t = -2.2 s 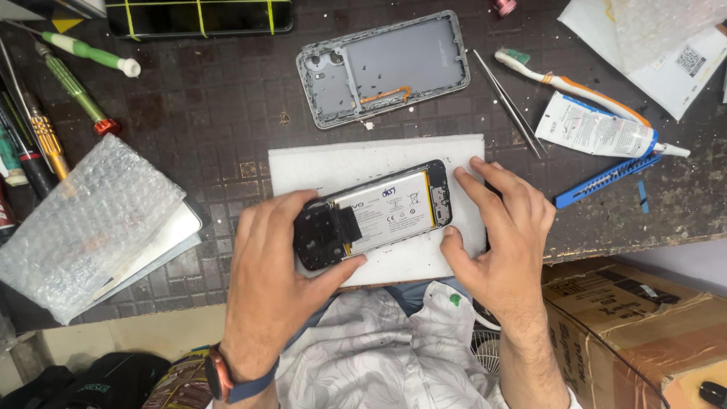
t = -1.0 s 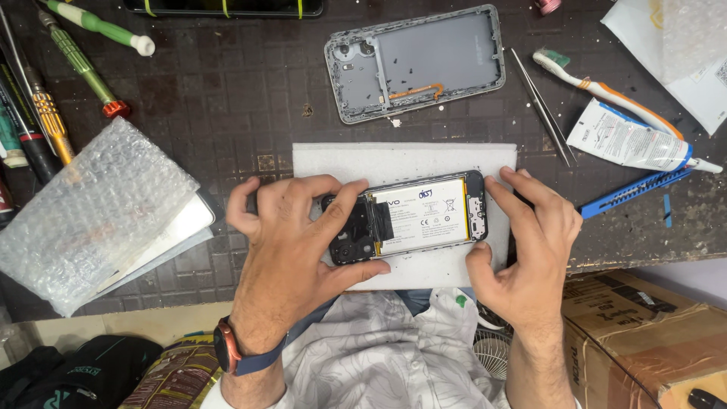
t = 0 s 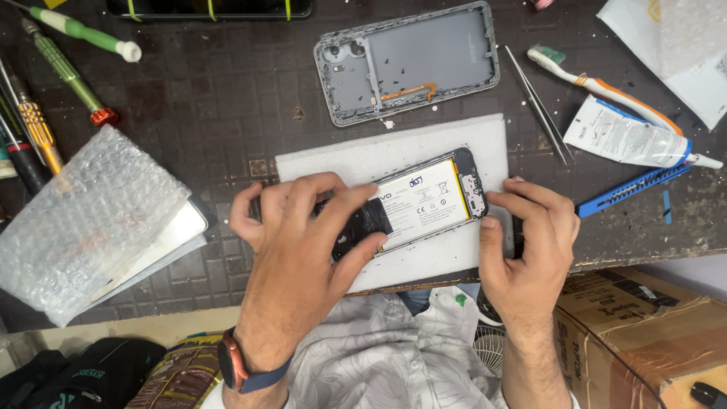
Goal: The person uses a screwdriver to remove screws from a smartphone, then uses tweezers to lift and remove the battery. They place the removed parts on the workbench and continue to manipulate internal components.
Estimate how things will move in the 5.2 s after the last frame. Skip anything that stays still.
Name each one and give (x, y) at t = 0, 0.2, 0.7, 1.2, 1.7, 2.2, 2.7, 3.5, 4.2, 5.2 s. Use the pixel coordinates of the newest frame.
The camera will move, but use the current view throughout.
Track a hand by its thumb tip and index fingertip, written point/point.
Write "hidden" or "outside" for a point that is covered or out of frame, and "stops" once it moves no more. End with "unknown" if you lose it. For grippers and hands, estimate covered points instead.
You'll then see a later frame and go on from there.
black plastic motherboard cover: (357, 227) (357, 228) (364, 228) (362, 232) (351, 241) (326, 241) (317, 253) (389, 80) (367, 69) (367, 69)
left hand: (384, 245)/(371, 201) (387, 246)/(364, 191) (382, 229)/(373, 197) (387, 237)/(378, 215) (366, 234)/(365, 233) (331, 266)/(325, 257) (304, 272)/(301, 256) (385, 62)/(373, 46) (339, 250)/(346, 231) (400, 117)/(395, 106)

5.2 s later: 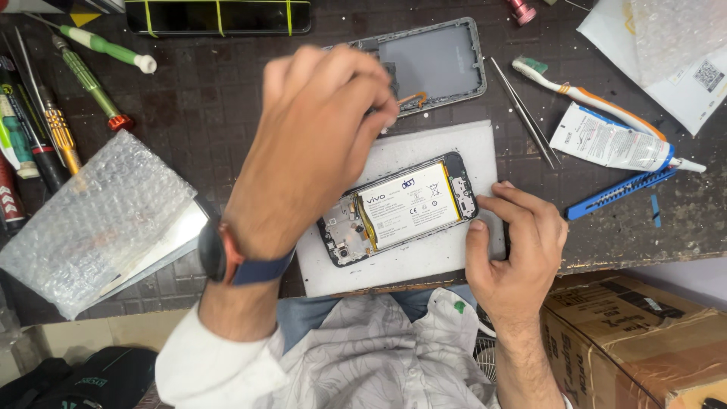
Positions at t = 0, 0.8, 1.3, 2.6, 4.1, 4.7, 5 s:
square black and silver camera module: (343, 252) (343, 247) (343, 252) (404, 91) stops
small copper-backed camera module: hidden hidden hidden hidden (345, 172) (429, 74) (429, 74)
left hand: (390, 121)/(385, 111) (335, 255)/(342, 233) (338, 264)/(337, 249) (349, 195)/(345, 178) (339, 177)/(332, 167) (394, 83)/(389, 67) (339, 194)/(333, 184)
right hand: (480, 222)/(486, 202) (481, 220)/(485, 202) (481, 221)/(485, 204) (480, 233)/(482, 229) stops

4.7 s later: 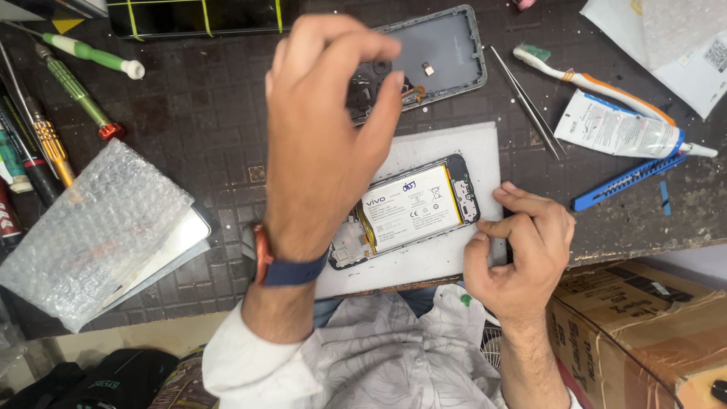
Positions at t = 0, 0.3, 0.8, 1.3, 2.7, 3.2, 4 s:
opened smartphone chassis: (396, 211) (402, 212) (403, 215) (402, 220) (412, 219) stops
white Vivo battery: (410, 208) (415, 208) (415, 212) (415, 218) (424, 215) stops
metal tweezers: (528, 103) (528, 103) (528, 103) (528, 103) (613, 151) (436, 314) (419, 308)
left hand: (392, 86)/(386, 70) (340, 203)/(333, 193) (386, 267)/(346, 188) (383, 276)/(354, 198) (400, 301)/(367, 197) (368, 303)/(348, 221) (348, 280)/(340, 255)
right hand: (488, 235)/(489, 234) (486, 235)/(491, 232) (541, 214)/(563, 188) (589, 187)/(609, 184) (583, 167)/(599, 160) (407, 293)/(433, 292) (393, 292)/(423, 294)

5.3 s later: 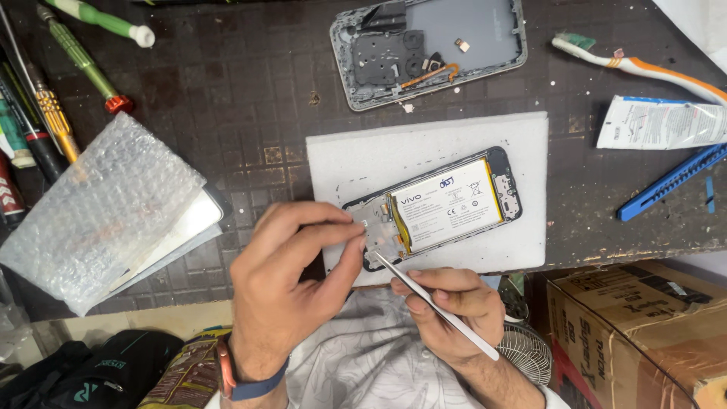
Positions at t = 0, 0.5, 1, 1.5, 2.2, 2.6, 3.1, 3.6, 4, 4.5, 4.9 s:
metal tweezers: (437, 307) (438, 304) (441, 304) (465, 306) (663, 251) (642, 255) (681, 190) (637, 207) (620, 244) (597, 261) (588, 262)
small silver earpiece speaker: (363, 228) (391, 145) (424, 43) stops
left hand: (360, 233)/(356, 220) (428, 41)/(430, 32) (390, 147)/(385, 123) (371, 205)/(367, 186) (407, 269)/(379, 187) (406, 268)/(380, 186) (407, 268)/(386, 187) (408, 266)/(387, 194) (404, 265)/(388, 187) stops
right hand: (415, 301)/(439, 290) (415, 299)/(439, 288) (420, 300)/(442, 288) (450, 309)/(464, 288) (716, 272)/(671, 260) (653, 270)/(657, 262) (636, 234)/(649, 227) (614, 210)/(618, 200) (596, 247)/(600, 239) (564, 243)/(580, 244) (558, 240)/(580, 241)

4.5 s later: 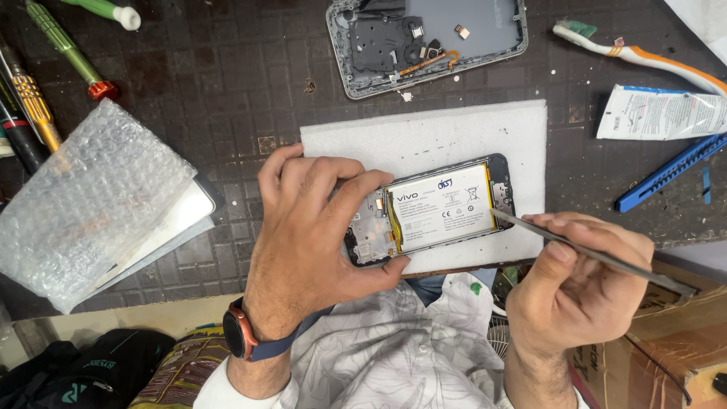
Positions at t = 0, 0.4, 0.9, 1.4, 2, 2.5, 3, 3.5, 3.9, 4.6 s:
white Vivo battery: (442, 208) (441, 208) (441, 207) (444, 205) (445, 205) (446, 203) (446, 205) (452, 204) (455, 191) (452, 190)
metal tweezers: (593, 253) (584, 255) (580, 225) (588, 205) (587, 206) (587, 204) (583, 203) (618, 211) (675, 225) (539, 183)
left hand: (401, 261)/(383, 183) (401, 261)/(382, 181) (401, 261)/(383, 181) (402, 259)/(383, 183) (403, 259)/(385, 183) (403, 259)/(385, 183) (410, 259)/(385, 182) (414, 253)/(385, 181) (399, 221)/(384, 179) (416, 269)/(380, 182)
right hand: (561, 236)/(577, 236) (554, 233)/(577, 234) (549, 209)/(562, 209) (584, 190)/(579, 194) (586, 190)/(572, 197) (588, 190)/(573, 196) (588, 191)/(571, 197) (634, 208)/(610, 209) (626, 217)/(626, 219) (486, 182)/(496, 171)

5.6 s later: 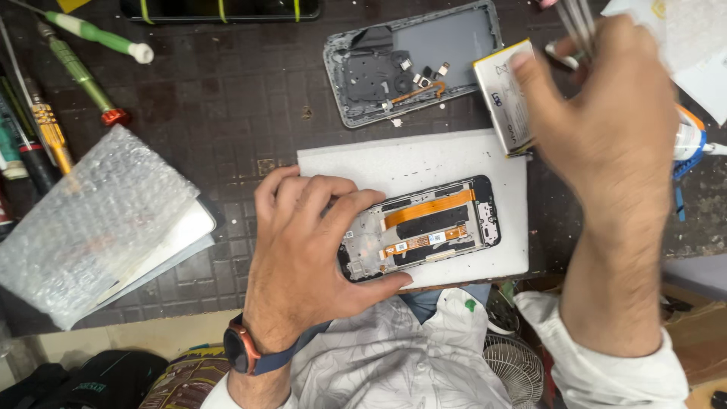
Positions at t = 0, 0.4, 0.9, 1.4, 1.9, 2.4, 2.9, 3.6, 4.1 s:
opened smartphone chassis: (418, 228) (417, 227) (415, 227) (415, 226) (414, 230) (411, 238) (407, 238) (413, 239) (406, 243)
white Vivo battery: (513, 97) (515, 88) (477, 36) (461, 38) stops
metal tweezers: (577, 25) (543, 52) (530, 15) (538, 103) (545, 179) (541, 148) (541, 148) (541, 148) hidden
pink-red screwdriver: hidden hidden hidden hidden hidden (550, 0) outside outside (491, 176)
left hand: (403, 283)/(374, 202) (401, 282)/(373, 200) (401, 284)/(374, 201) (400, 282)/(371, 200) (397, 279)/(373, 202) (388, 286)/(364, 213) (387, 289)/(362, 215) (386, 284)/(370, 207) (383, 286)/(367, 210)
right hand: (511, 59)/(568, 44) (483, 122)/(557, 74) (471, 77)/(511, 18) (494, 44)/(515, 13) (559, 202)/(567, 180) (618, 204)/(609, 201) (571, 22)/(584, 7) outside (516, 144)/(486, 120)

